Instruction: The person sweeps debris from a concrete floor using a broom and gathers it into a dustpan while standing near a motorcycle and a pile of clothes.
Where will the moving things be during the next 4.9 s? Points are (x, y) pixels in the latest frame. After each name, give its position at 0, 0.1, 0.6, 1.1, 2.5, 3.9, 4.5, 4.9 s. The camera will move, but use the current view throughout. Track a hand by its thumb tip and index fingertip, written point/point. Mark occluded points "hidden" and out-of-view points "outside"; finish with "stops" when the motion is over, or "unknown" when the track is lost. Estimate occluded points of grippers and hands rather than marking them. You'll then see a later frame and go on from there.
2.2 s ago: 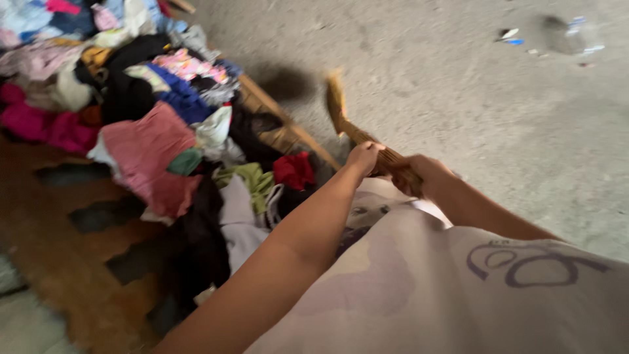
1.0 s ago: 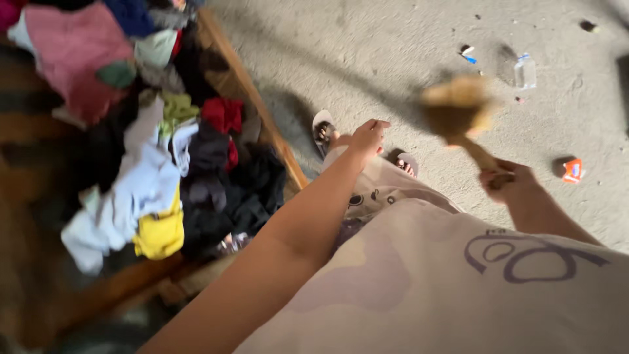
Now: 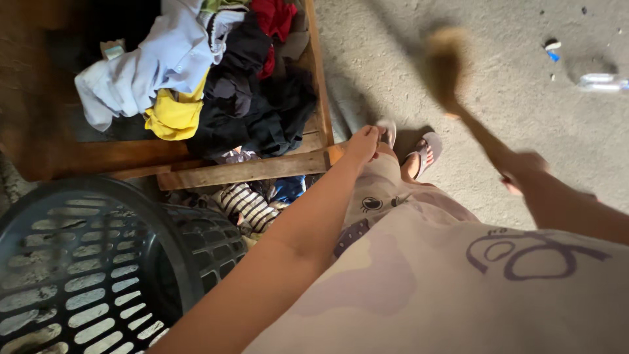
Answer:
short yellow straw broom: (464, 116) (534, 132) (356, 45) (480, 50) outside outside outside outside
left hand: (374, 129)/(384, 132) (372, 123)/(382, 127) (368, 70)/(376, 77) (343, 32)/(351, 39) outside outside outside outside
right hand: (507, 154)/(511, 166) (544, 156)/(542, 171) (410, 75)/(417, 89) (512, 99)/(506, 107) outside outside outside outside

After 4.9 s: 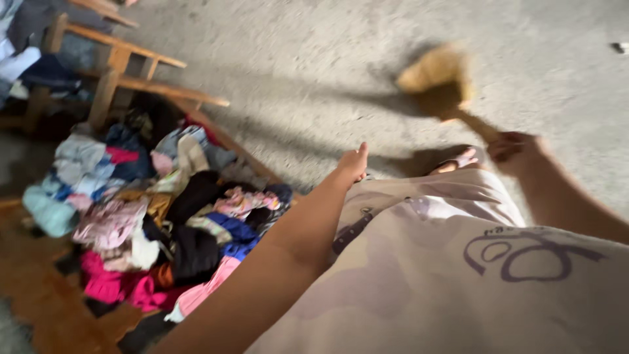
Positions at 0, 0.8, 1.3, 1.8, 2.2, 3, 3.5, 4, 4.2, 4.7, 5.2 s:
short yellow straw broom: (454, 106) (466, 133) (603, 75) (265, 145) (427, 85) (441, 56) (495, 2) (583, 62) (628, 16) outside outside
left hand: (365, 143)/(366, 163) (470, 103)/(457, 128) (392, 127)/(389, 144) (289, 145)/(297, 164) (282, 136)/(289, 155) (354, 77)/(349, 98) (431, 57)/(424, 74) (408, 50)/(400, 69) (384, 54)/(375, 60) (298, 9)/(303, 40) outside/(307, 12)
right hand: (507, 135)/(506, 137) (529, 161)/(520, 166) (532, 129)/(540, 134) (309, 158)/(310, 164) (439, 106)/(435, 111) (483, 91)/(485, 93) (509, 84)/(516, 87) (589, 101)/(595, 102) (543, 67)/(550, 67) (303, 17)/(297, 20) (472, 3)/(468, 2)

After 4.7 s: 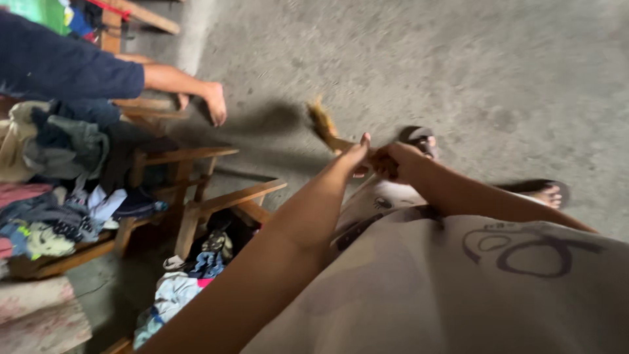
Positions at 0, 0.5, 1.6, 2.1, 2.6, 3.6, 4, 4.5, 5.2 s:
short yellow straw broom: (334, 141) (566, 78) outside outside outside outside outside outside outside
left hand: (369, 133)/(373, 154) (376, 107)/(376, 130) (555, 58)/(527, 81) outside outside outside outside outside outside
right hand: (384, 153)/(380, 160) (581, 112)/(574, 109) outside outside outside outside outside outside outside

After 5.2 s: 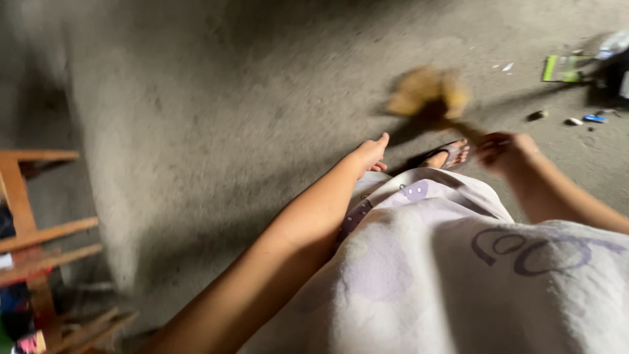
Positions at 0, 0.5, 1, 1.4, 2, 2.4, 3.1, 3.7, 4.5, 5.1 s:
short yellow straw broom: (444, 113) (385, 138) (411, 169) (460, 162) (418, 153) (380, 109) (349, 104) (299, 76) (503, 20) (467, 56)
left hand: (386, 136)/(384, 152) (349, 177)/(355, 192) (347, 196)/(355, 205) (371, 203)/(380, 210) (356, 196)/(368, 200) (307, 166)/(318, 174) (266, 139)/(277, 149) (296, 112)/(306, 125) (356, 81)/(364, 96) (359, 69)/(366, 87)
right hand: (493, 136)/(495, 139) (423, 177)/(419, 181) (474, 184)/(463, 186) (485, 205)/(487, 207) (470, 159)/(467, 163) (364, 148)/(381, 151) (385, 118)/(377, 119) (342, 99)/(342, 105) (516, 62)/(512, 68) (515, 77)/(497, 81)

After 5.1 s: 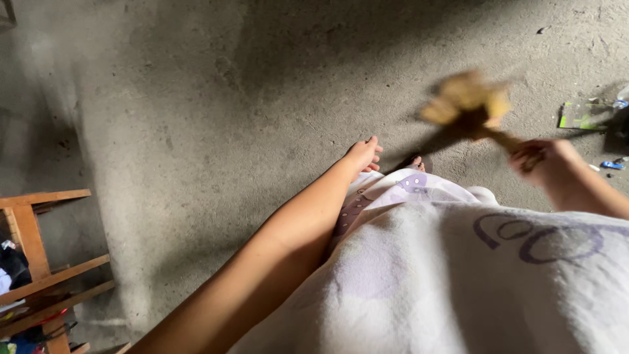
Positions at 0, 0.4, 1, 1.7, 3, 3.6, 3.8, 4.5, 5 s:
short yellow straw broom: (482, 123) (472, 93) (495, 106) (316, 98) (407, 69) (516, 3) (431, 18) outside outside
left hand: (374, 138)/(381, 151) (381, 136)/(388, 149) (376, 132)/(385, 145) (331, 110)/(338, 126) (353, 80)/(359, 96) (441, 41)/(441, 63) (458, 34)/(456, 57) (383, 23)/(387, 45) (345, 10)/(345, 36)
right hand: (531, 148)/(513, 150) (492, 147)/(485, 148) (519, 131)/(516, 134) (379, 122)/(371, 127) (446, 80)/(444, 78) (526, 72)/(526, 74) (505, 68)/(489, 76) (428, 28)/(438, 29) (462, 14)/(446, 16)

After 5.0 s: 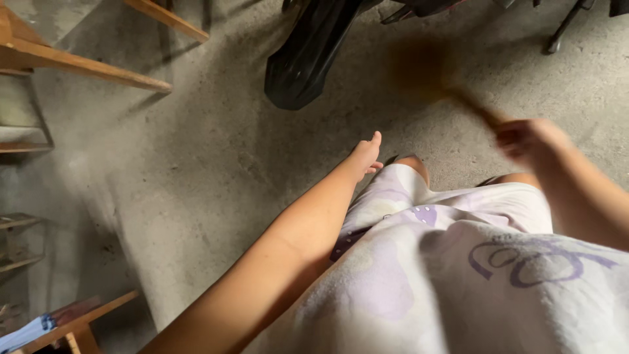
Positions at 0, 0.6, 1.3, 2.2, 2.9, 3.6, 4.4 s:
short yellow straw broom: (452, 93) (344, 130) (562, 109) (616, 182) (626, 205) outside outside
left hand: (377, 133)/(378, 148) (388, 111)/(399, 128) (416, 111)/(410, 127) (541, 131)/(514, 149) outside/(626, 164) outside/(613, 152) outside/(607, 157)
right hand: (513, 122)/(494, 126) (404, 137)/(397, 132) outside/(611, 173) outside outside (543, 291)/(548, 291) (623, 244)/(611, 244)

